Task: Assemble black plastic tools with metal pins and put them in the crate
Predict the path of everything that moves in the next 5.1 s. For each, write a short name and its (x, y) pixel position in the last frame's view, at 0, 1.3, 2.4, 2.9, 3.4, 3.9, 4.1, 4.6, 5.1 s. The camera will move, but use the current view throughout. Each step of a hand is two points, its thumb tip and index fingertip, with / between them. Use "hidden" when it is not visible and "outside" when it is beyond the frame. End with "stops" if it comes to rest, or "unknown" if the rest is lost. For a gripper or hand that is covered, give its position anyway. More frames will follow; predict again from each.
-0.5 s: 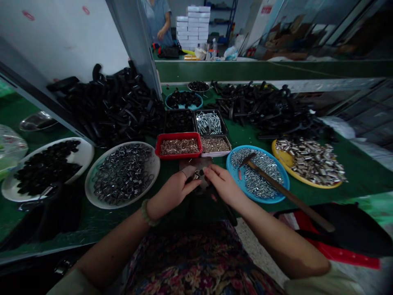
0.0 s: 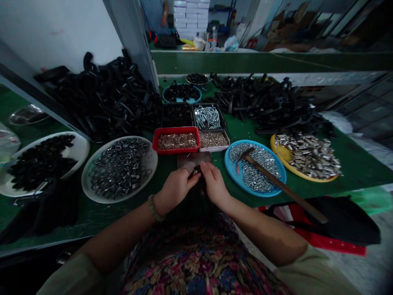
wooden-handled hammer: (276, 182) (276, 182) (277, 183) (242, 182) (236, 179) (277, 178) stops
black gripper handle with spring: (192, 174) (183, 176) (191, 176) (192, 172) stops
curved black gripper handle: (203, 184) (197, 174) (202, 174) (201, 173) (200, 173) stops
left hand: (199, 175)/(199, 175) (181, 138)/(183, 138) (193, 170)/(196, 169) (190, 182)/(196, 170) (189, 182)/(194, 168) (191, 173)/(191, 176) (198, 155)/(195, 156) (212, 134)/(211, 137) (208, 136)/(211, 136)
right hand: (200, 164)/(199, 175) (193, 140)/(189, 138) (242, 164)/(244, 157) (225, 175)/(218, 165) (224, 171)/(218, 161) (225, 144)/(225, 142) (216, 137)/(216, 137) (218, 142)/(217, 142) (217, 141)/(217, 141)

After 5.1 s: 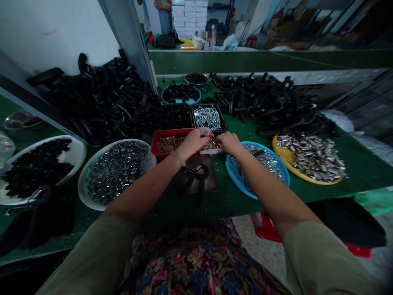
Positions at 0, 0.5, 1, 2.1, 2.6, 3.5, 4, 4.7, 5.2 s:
wooden-handled hammer: (281, 182) (281, 182) (281, 182) (281, 182) (281, 182) (226, 175) (222, 196) (282, 186) (290, 193)
left hand: (208, 139)/(212, 138) (196, 173)/(195, 174) (194, 177)/(195, 176) (195, 183)/(198, 176) (194, 184)/(198, 175) (194, 184)/(197, 174) (184, 152)/(185, 149) (213, 135)/(213, 135) (197, 159)/(198, 158)
right hand: (218, 143)/(217, 143) (218, 140)/(217, 140) (215, 141)/(214, 140) (203, 164)/(202, 164) (206, 167)/(201, 166) (222, 175)/(214, 162) (217, 189)/(212, 176) (267, 175)/(269, 164) (240, 171)/(236, 170)

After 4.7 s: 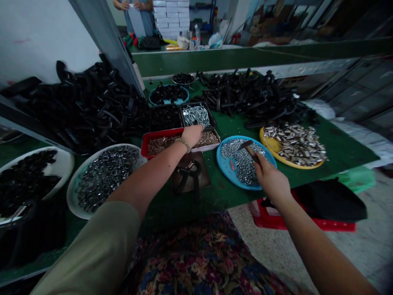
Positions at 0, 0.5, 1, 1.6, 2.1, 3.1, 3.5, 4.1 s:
black gripper handle with spring: (184, 176) (184, 176) (186, 172) stops
small red punch: (232, 164) (228, 165) (196, 168) (200, 164) (224, 162) (226, 165) (214, 167) (208, 158)
left hand: (201, 133)/(202, 133) (186, 157)/(187, 156) (186, 173)/(188, 171) (187, 174)/(189, 172) (192, 173)/(190, 171) stops
right hand: (255, 166)/(256, 155) (230, 165)/(226, 165) (198, 162)/(199, 164) (198, 147)/(199, 155) (229, 163)/(227, 156) (231, 164)/(228, 165) (218, 161)/(218, 161) (211, 147)/(210, 152)

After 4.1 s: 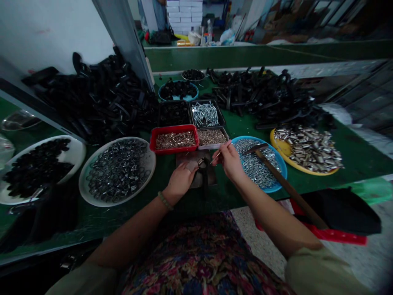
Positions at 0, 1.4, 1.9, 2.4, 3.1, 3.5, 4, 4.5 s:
wooden-handled hammer: (285, 184) (226, 185) (245, 194) (269, 206) (269, 206) (269, 206) (269, 206) hidden
black gripper handle with spring: (195, 168) (190, 170) (184, 175) (181, 177) (175, 178) (181, 188) (208, 178) outside
curved black gripper handle: (205, 177) (204, 179) (196, 179) (195, 177) (192, 175) (199, 185) (222, 180) outside
small red punch: (216, 156) (238, 153) (238, 153) (238, 153) (238, 153) (238, 153) hidden hidden
left hand: (197, 168)/(198, 167) (189, 189)/(194, 179) (132, 174)/(134, 164) (72, 161)/(69, 159) (125, 160)/(125, 152) (162, 180)/(163, 172) (179, 201)/(184, 188) outside
right hand: (221, 145)/(219, 150) (221, 179)/(215, 163) unknown

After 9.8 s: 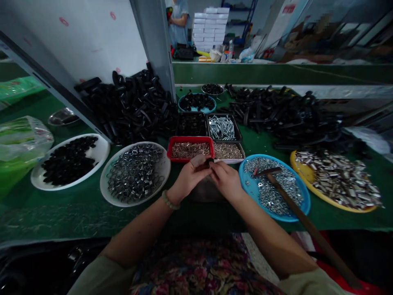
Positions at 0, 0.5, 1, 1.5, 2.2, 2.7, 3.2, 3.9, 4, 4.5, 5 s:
black adjustment knob: (209, 163) (197, 198) (205, 209) (255, 207) (270, 208) (244, 200) (227, 195) (225, 183) (218, 186) (218, 207) (223, 222)
silver bolt: (212, 165) (199, 198) (200, 196) (251, 196) (264, 197) (235, 192) (219, 186) (217, 175) (212, 177) (212, 198) (218, 217)
black gripper handle: hidden hidden hidden hidden hidden hidden hidden (127, 115) (141, 130) (199, 195) (207, 209)
left hand: (211, 172)/(210, 160) (193, 191)/(196, 185) (172, 170)/(172, 169) (251, 195)/(249, 180) (257, 183)/(259, 181) (226, 190)/(229, 193) (211, 177)/(217, 167) (140, 120)/(132, 115) (150, 127)/(143, 121) (212, 192)/(207, 183) (220, 227)/(214, 202)
right hand: (209, 172)/(208, 164) (201, 197)/(201, 189) (207, 211)/(200, 207) (259, 214)/(253, 199) (273, 212)/(266, 203) (244, 202)/(239, 194) (228, 196)/(225, 191) (225, 186)/(224, 180) (221, 190)/(219, 183) (222, 212)/(213, 204) (225, 226)/(221, 208)

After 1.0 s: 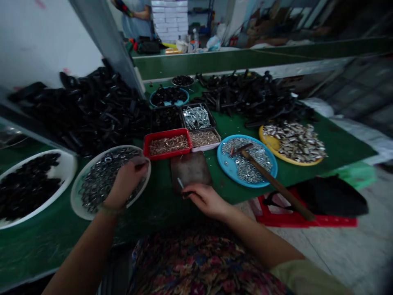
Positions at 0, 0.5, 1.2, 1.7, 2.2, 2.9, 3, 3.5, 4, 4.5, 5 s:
black adjustment knob: (186, 194) (231, 181) (242, 178) (217, 176) (203, 176) (200, 165) (195, 170) (197, 189) (202, 201) (192, 197) hidden
silver bolt: (181, 184) (226, 172) (237, 170) (209, 171) (195, 169) (192, 160) (188, 163) (191, 182) (197, 197) (190, 194) hidden
black gripper handle: hidden hidden hidden hidden hidden (85, 117) (104, 131) (178, 182) (187, 193) (179, 191) (171, 176)
left hand: (151, 166)/(151, 165) (226, 171)/(224, 159) (230, 159)/(232, 157) (201, 171)/(204, 174) (183, 161)/(189, 151) (102, 121)/(92, 116) (114, 126)/(105, 120) (189, 176)/(185, 169) (199, 205)/(192, 185) (189, 196)/(184, 179) (176, 184)/(177, 161)
right hand: (189, 195)/(181, 193) (235, 185)/(228, 174) (245, 180)/(239, 174) (217, 178)/(213, 172) (204, 176)/(202, 172) (201, 168)/(200, 163) (198, 173)/(196, 167) (201, 192)/(192, 187) (203, 202)/(200, 189) (191, 198)/(191, 188) (186, 159)/(184, 159)

